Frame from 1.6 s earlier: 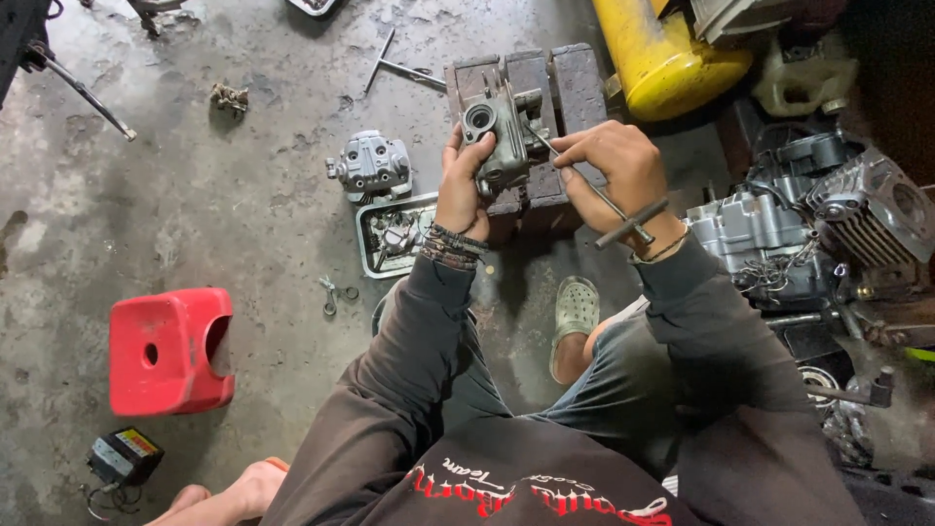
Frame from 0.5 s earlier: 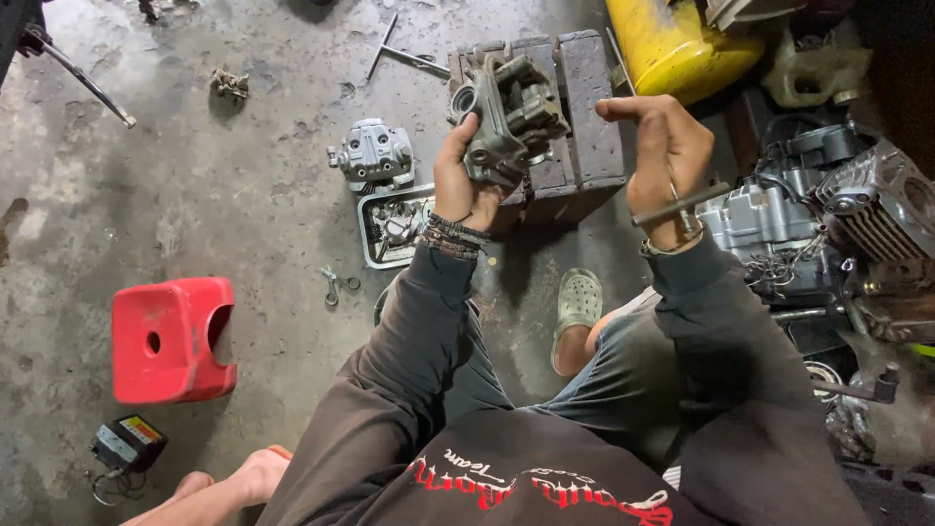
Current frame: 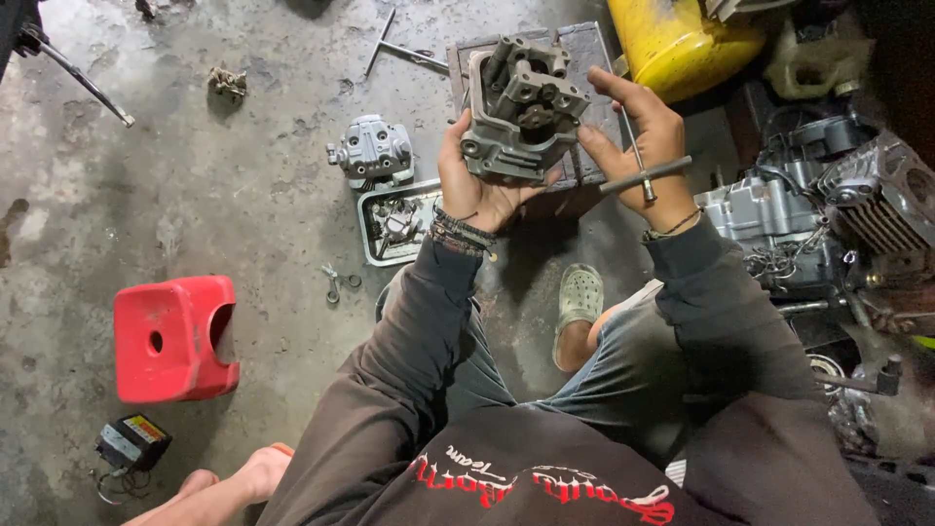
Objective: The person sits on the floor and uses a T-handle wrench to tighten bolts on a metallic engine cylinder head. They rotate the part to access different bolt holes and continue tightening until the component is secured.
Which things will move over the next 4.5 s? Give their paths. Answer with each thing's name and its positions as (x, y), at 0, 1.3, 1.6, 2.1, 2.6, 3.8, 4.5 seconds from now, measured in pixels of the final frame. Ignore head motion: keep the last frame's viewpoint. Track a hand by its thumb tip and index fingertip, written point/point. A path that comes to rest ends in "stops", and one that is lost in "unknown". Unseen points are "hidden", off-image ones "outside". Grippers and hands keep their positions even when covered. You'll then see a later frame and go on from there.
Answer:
metal T-handle wrench: (636, 149) (574, 151) (579, 159) (586, 158) (578, 159) (584, 166) (564, 157)
right hand: (582, 126)/(590, 72) (551, 145)/(546, 136) (552, 147)/(549, 136) (562, 146)/(557, 140) (550, 150)/(548, 141) (554, 144)/(552, 141) (538, 153)/(535, 142)

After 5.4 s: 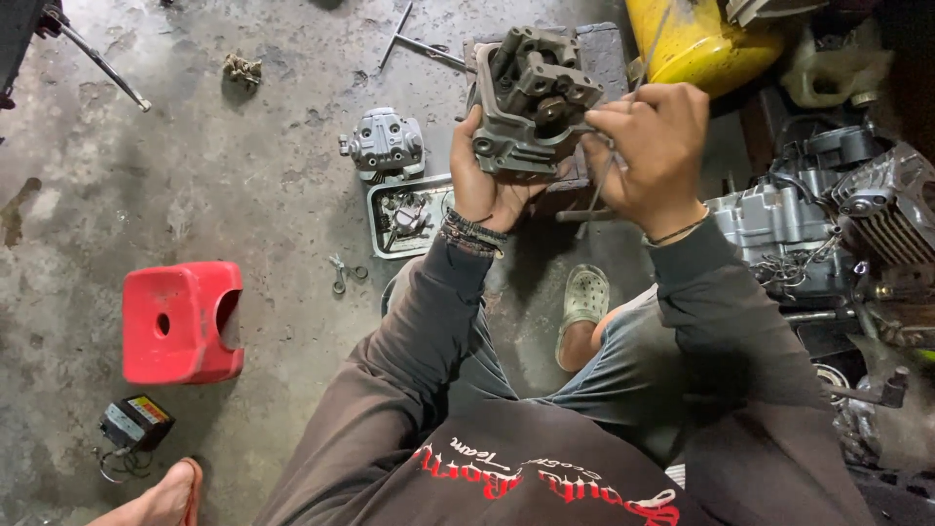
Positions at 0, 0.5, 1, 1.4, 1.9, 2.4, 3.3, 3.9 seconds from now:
grey metal engine cylinder head: (533, 102) (532, 103) (530, 100) (514, 98) (478, 95) (454, 102) (462, 102) (495, 105)
metal T-handle wrench: (608, 158) (580, 163) (578, 158) (557, 150) (529, 156) (503, 148) (556, 134) (547, 160)
left hand: (477, 111)/(542, 100) (478, 112)/(537, 105) (477, 112)/(535, 106) (460, 111)/(513, 108) (425, 115)/(479, 111) (405, 121)/(459, 120) (405, 104)/(473, 106) (441, 123)/(495, 113)
right hand: (584, 132)/(591, 119) (548, 155)/(554, 144) (547, 148)/(552, 140) (521, 165)/(523, 144) (489, 163)/(488, 141) (465, 171)/(460, 144) (518, 137)/(518, 121) (517, 161)/(510, 146)

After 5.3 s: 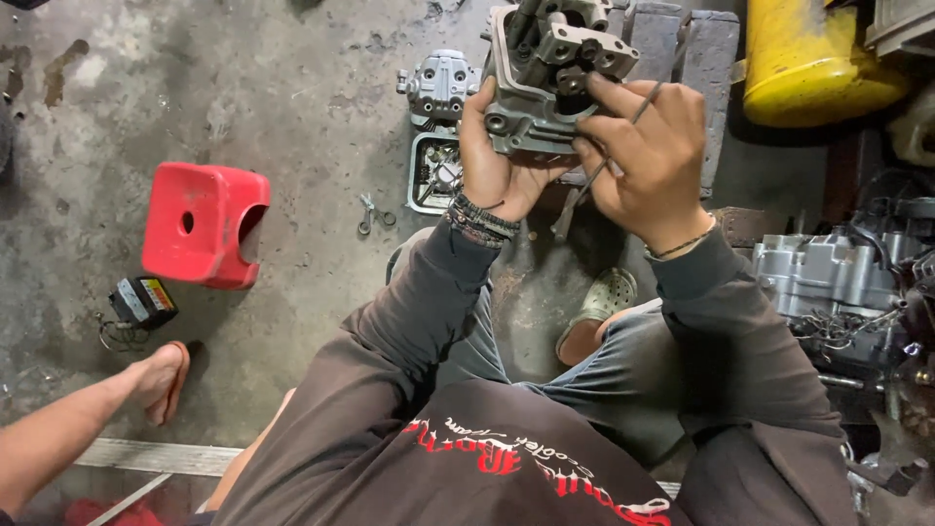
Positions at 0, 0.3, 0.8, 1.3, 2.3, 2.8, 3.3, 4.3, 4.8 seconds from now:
grey metal engine cylinder head: (554, 77) (568, 79) (570, 81) (588, 88) (592, 83) (596, 94) (590, 98) (603, 103) (589, 96)
metal T-handle wrench: (614, 143) (627, 146) (640, 141) (648, 140) (663, 151) (653, 176) (657, 167) (773, 184) (714, 185)
left hand: (489, 84)/(557, 83) (503, 89)/(568, 89) (506, 89)/(573, 85) (526, 89)/(578, 93) (538, 88)/(585, 108) (541, 90)/(590, 99) (545, 85)/(588, 103) (566, 89)/(599, 126) (555, 80)/(592, 99)
right hand: (580, 131)/(585, 124) (582, 135)/(589, 123) (595, 132)/(596, 124) (604, 132)/(609, 129) (617, 153)/(613, 129) (620, 152)/(625, 137) (628, 144)/(633, 132) (762, 131)/(741, 70) (694, 157)/(662, 130)

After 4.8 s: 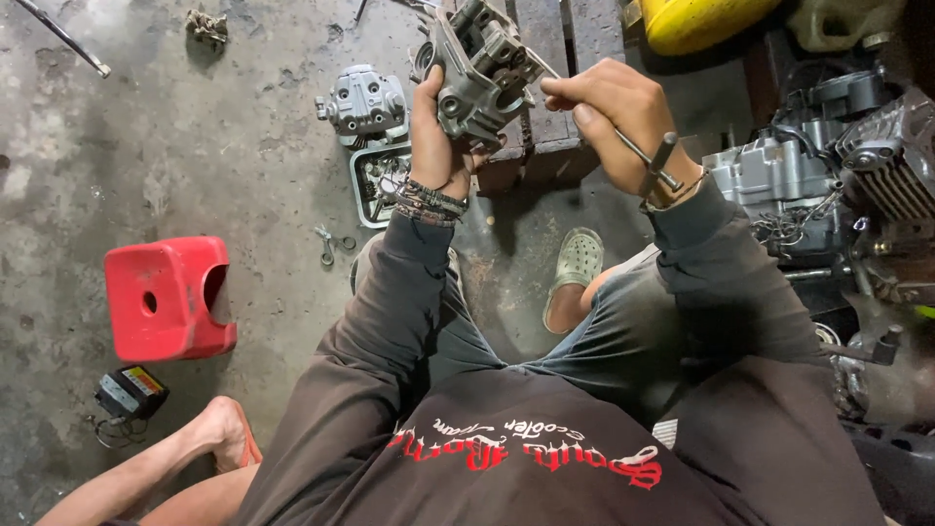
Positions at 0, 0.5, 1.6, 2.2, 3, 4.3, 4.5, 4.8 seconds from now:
metal T-handle wrench: (606, 124) (603, 131) (584, 147) (588, 147) stops
right hand: (580, 103)/(544, 86) (566, 111)/(540, 116) (552, 122)/(527, 128) (551, 124)/(530, 127) (555, 119)/(530, 132) (560, 118)/(535, 128) (556, 117)/(534, 127) (552, 122)/(534, 137)

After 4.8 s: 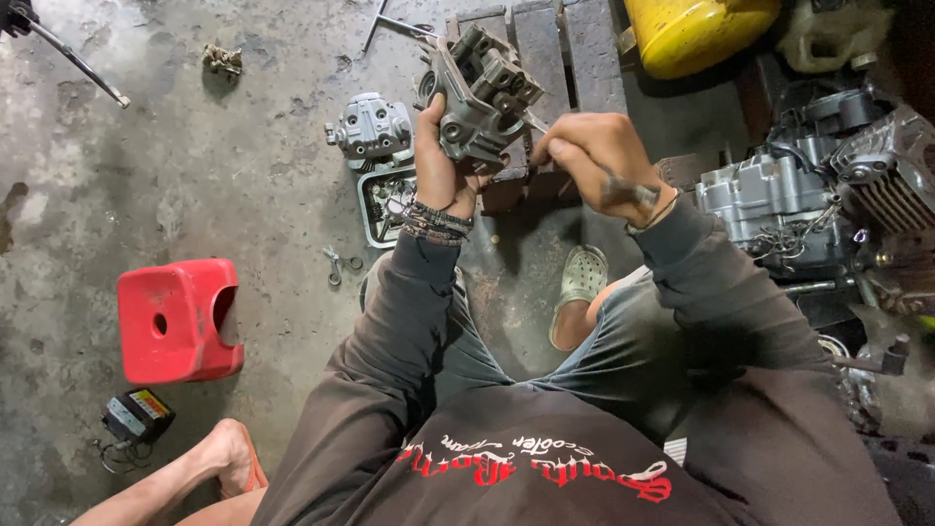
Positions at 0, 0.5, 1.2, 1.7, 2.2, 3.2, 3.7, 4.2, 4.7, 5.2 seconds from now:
left hand: (440, 96)/(486, 102) (436, 96)/(490, 100) (435, 82)/(480, 95) (435, 87)/(478, 100) (436, 96)/(481, 102) (435, 96)/(481, 98) (433, 96)/(481, 100) (435, 97)/(483, 102) (433, 97)/(475, 102) (433, 97)/(466, 102)
right hand: (551, 142)/(534, 157) (556, 142)/(536, 157) (550, 142)/(535, 169) (558, 127)/(537, 152) (543, 145)/(526, 173) (552, 135)/(531, 157) (560, 134)/(536, 152) (571, 121)/(540, 131) (555, 138)/(527, 157) (559, 127)/(531, 140)

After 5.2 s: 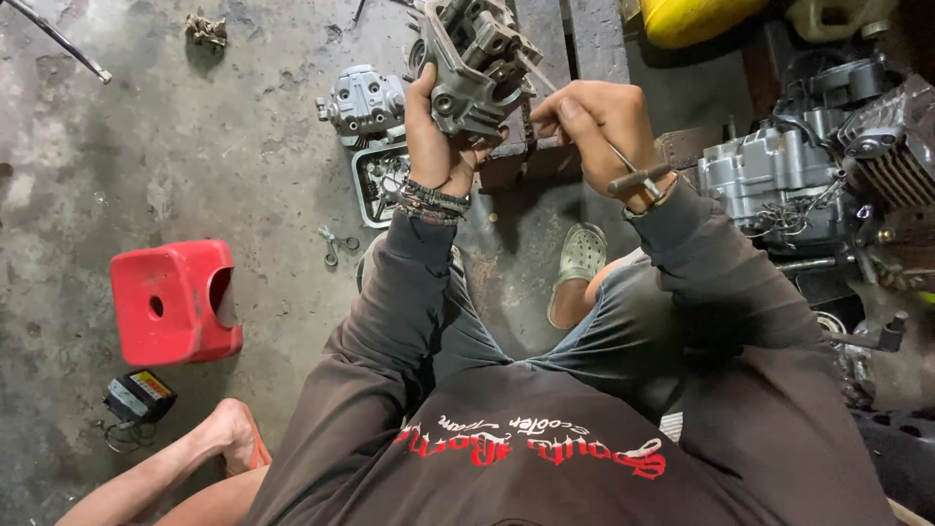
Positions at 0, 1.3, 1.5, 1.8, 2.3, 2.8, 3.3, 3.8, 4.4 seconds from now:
metal T-handle wrench: (593, 129) (601, 124) (594, 128) (599, 125) (607, 116) (586, 145) (598, 130) (588, 138) (589, 137)
left hand: (429, 67)/(464, 72) (428, 65)/(477, 70) (427, 67)/(483, 66) (427, 67)/(483, 69) (430, 65)/(474, 68) (432, 59)/(477, 71) (428, 58)/(476, 71) (426, 57)/(472, 69) (428, 69)/(481, 72)
right hand: (562, 99)/(532, 113) (564, 90)/(534, 116) (552, 105)/(531, 137) (563, 97)/(535, 120) (582, 87)/(548, 106) (544, 123)/(530, 146) (565, 96)/(543, 120) (550, 113)/(538, 145) (552, 116)/(534, 134)

